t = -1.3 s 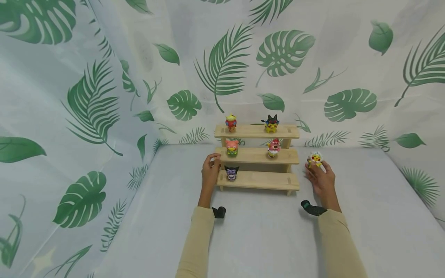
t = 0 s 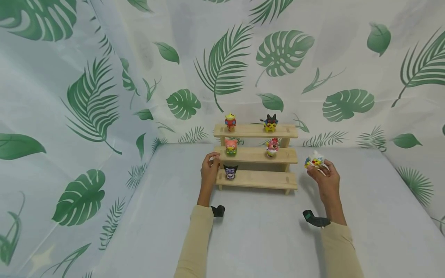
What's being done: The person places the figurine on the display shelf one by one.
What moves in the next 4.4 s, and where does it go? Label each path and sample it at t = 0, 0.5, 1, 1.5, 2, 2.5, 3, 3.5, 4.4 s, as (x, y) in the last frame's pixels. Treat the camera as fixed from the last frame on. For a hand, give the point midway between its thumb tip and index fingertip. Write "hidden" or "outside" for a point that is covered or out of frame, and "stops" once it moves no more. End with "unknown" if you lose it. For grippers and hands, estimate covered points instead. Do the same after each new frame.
white and yellow figurine: (315, 162) (305, 166) (292, 168) (280, 171) (274, 173) stops
right hand: (318, 162) (309, 168) (298, 171) (287, 173) (282, 174) (279, 175) (280, 176) (279, 176) (284, 176)

